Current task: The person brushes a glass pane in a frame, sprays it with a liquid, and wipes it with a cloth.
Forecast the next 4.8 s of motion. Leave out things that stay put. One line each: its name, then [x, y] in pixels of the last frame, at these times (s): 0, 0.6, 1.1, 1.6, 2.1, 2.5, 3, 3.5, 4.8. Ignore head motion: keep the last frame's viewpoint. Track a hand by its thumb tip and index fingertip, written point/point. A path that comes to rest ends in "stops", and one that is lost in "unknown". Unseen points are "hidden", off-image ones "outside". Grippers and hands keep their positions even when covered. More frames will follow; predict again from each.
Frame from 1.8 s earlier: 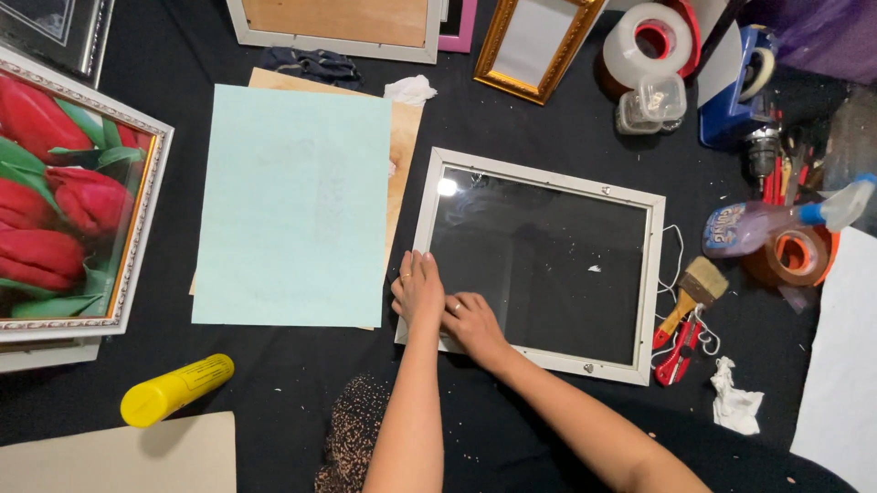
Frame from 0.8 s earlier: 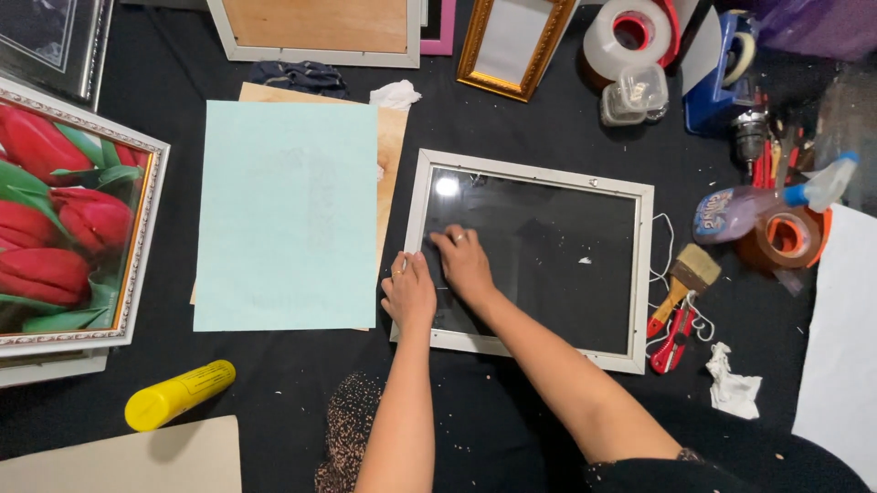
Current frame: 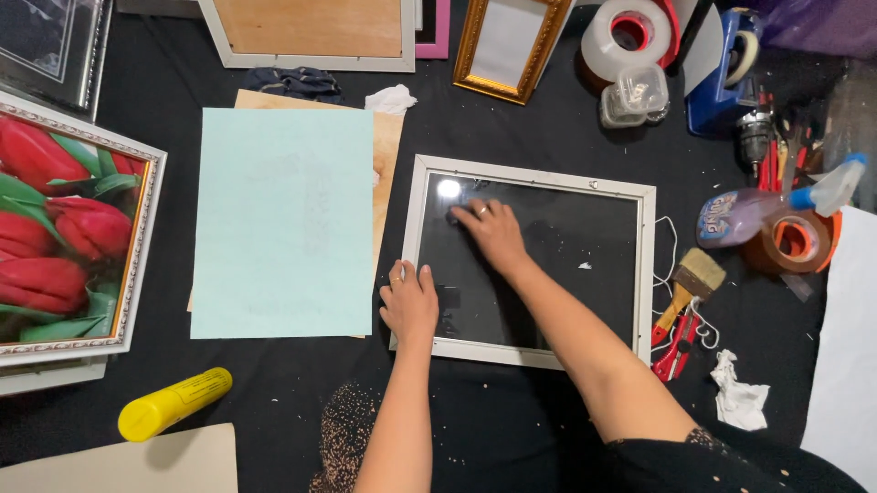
small dark blue cloth wad: [455, 215] [473, 249] [479, 342] [502, 245] [522, 215] [502, 337] [516, 281] [545, 203] [526, 360]
left hand: [424, 268]/[408, 267] [429, 268]/[408, 265] [414, 289]/[396, 265] [413, 289]/[400, 284] [412, 287]/[397, 282] [406, 287]/[392, 282] [409, 290]/[396, 286] [409, 290]/[394, 285] [546, 429]/[538, 387]
right hand: [469, 221]/[457, 214] [490, 259]/[471, 248] [488, 358]/[475, 352] [515, 253]/[504, 244] [532, 228]/[518, 218] [514, 349]/[499, 341] [530, 288]/[519, 281] [559, 215]/[546, 203] [540, 367]/[537, 358]

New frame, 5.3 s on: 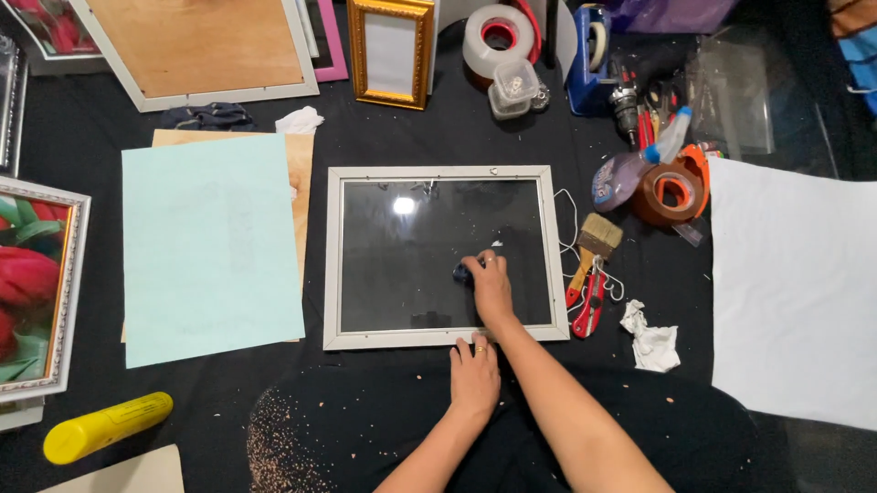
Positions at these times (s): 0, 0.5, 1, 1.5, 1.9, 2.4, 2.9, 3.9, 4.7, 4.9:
small dark blue cloth wad: [463, 271] [480, 183] [481, 253] [490, 319] [487, 317] [496, 258] [496, 194] [495, 311] [495, 302] [495, 302]
right hand: [475, 276]/[462, 263] [493, 181]/[479, 175] [494, 249]/[487, 248] [502, 313]/[492, 316] [497, 311]/[491, 315] [512, 259]/[501, 255] [512, 200]/[498, 185] [507, 315]/[500, 314] [503, 302]/[501, 296] [504, 303]/[501, 295]

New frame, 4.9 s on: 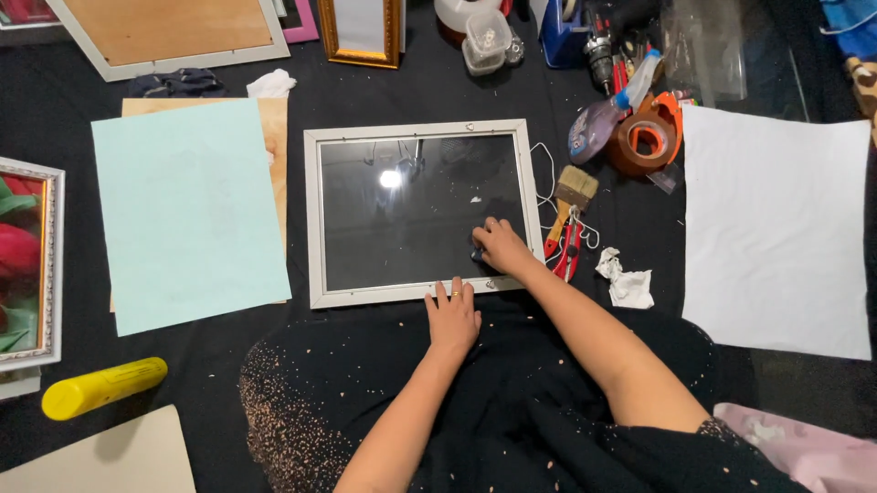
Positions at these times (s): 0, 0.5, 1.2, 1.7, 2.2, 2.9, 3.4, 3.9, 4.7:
small dark blue cloth wad: [477, 252] [477, 252] [480, 251] [482, 247] [476, 257] [474, 251] [497, 220] [474, 244] [488, 222]
right hand: [486, 252]/[482, 244] [486, 253]/[484, 246] [488, 251]/[487, 245] [491, 247]/[487, 241] [489, 261]/[482, 256] [488, 256]/[483, 249] [513, 221]/[508, 216] [487, 242]/[482, 238] [498, 218]/[497, 217]

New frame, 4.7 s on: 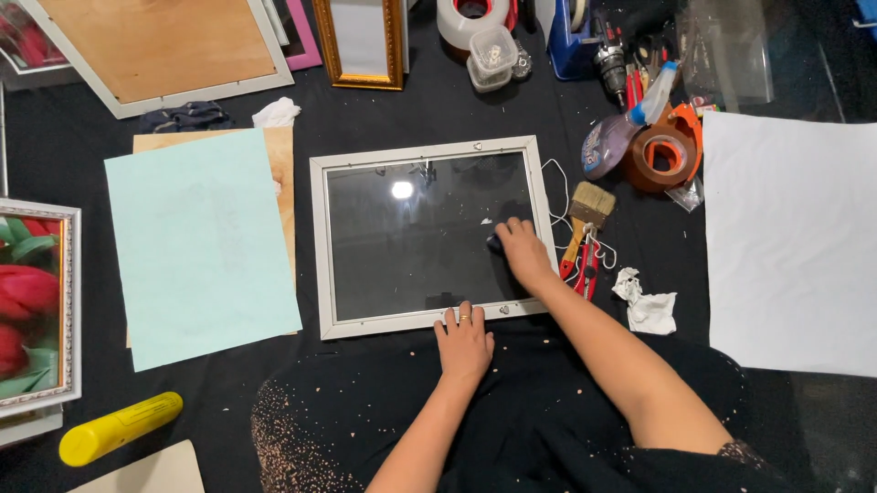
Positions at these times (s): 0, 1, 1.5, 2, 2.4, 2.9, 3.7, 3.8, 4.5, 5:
small dark blue cloth wad: [495, 242] [510, 168] [500, 173] [501, 165] [410, 180] [360, 192] [466, 173] [420, 179] [542, 208] [416, 218]
left hand: [489, 338]/[476, 314] [477, 323]/[482, 318] [481, 321]/[485, 314] [488, 321]/[492, 316] [510, 339]/[508, 319] [505, 336]/[508, 317] [511, 334]/[509, 311] [522, 345]/[522, 311] [499, 326]/[504, 319] [528, 345]/[523, 321]
right hand: [505, 239]/[504, 237] [528, 175]/[523, 174] [513, 179]/[506, 169] [507, 178]/[508, 165] [416, 193]/[415, 181] [371, 197]/[358, 187] [472, 184]/[477, 167] [424, 194]/[428, 174] [548, 218]/[550, 199] [423, 232]/[423, 214]

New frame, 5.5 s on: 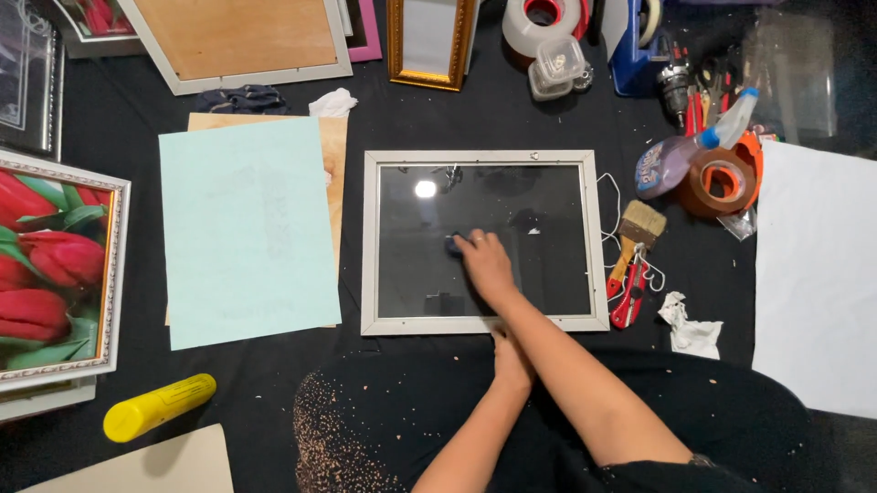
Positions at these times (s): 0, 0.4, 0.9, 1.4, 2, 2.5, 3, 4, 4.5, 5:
small dark blue cloth wad: [454, 244] [544, 238] [373, 268] [547, 265] [372, 280] [526, 292] [434, 304] [556, 303] [397, 310] [457, 270]
left hand: [521, 328]/[520, 329] [520, 319]/[522, 323] [522, 321]/[520, 327] [512, 315]/[512, 318] [520, 324]/[519, 331] [512, 330]/[507, 322] [523, 366]/[523, 333] [513, 341]/[508, 325] [519, 352]/[514, 334] [519, 351]/[510, 334]
right hand: [468, 254]/[458, 242] [554, 252]/[553, 240] [380, 288]/[374, 275] [559, 262]/[558, 265] [382, 297]/[375, 290] [539, 294]/[532, 290] [447, 301]/[438, 296] [561, 296]/[556, 301] [405, 310]/[400, 312] [470, 276]/[460, 269]

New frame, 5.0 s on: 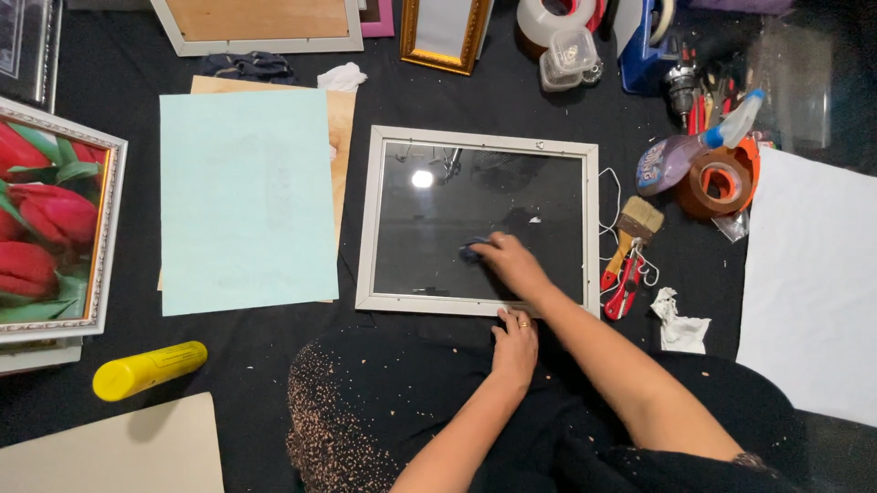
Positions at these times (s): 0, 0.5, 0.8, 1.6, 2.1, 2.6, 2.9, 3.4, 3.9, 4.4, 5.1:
small dark blue cloth wad: [471, 251] [465, 240] [402, 242] [397, 239] [568, 206] [418, 208] [451, 198] [552, 180] [392, 176] [398, 267] [439, 300]
left hand: [526, 334]/[518, 318] [538, 347]/[530, 328] [503, 325]/[496, 305] [382, 272]/[382, 229] [376, 266]/[378, 227] [381, 268]/[376, 227] [381, 268]/[374, 229] [381, 268]/[375, 227] [379, 277]/[375, 230] [372, 274]/[370, 232] [431, 305]/[435, 293]
right hand: [484, 257]/[474, 250] [466, 252]/[471, 244] [409, 249]/[407, 243] [399, 254]/[394, 237] [572, 218]/[574, 204] [421, 224]/[419, 207] [457, 216]/[453, 196] [549, 189]/[557, 177] [395, 194]/[392, 176] [408, 283]/[397, 272] [514, 320]/[502, 284]

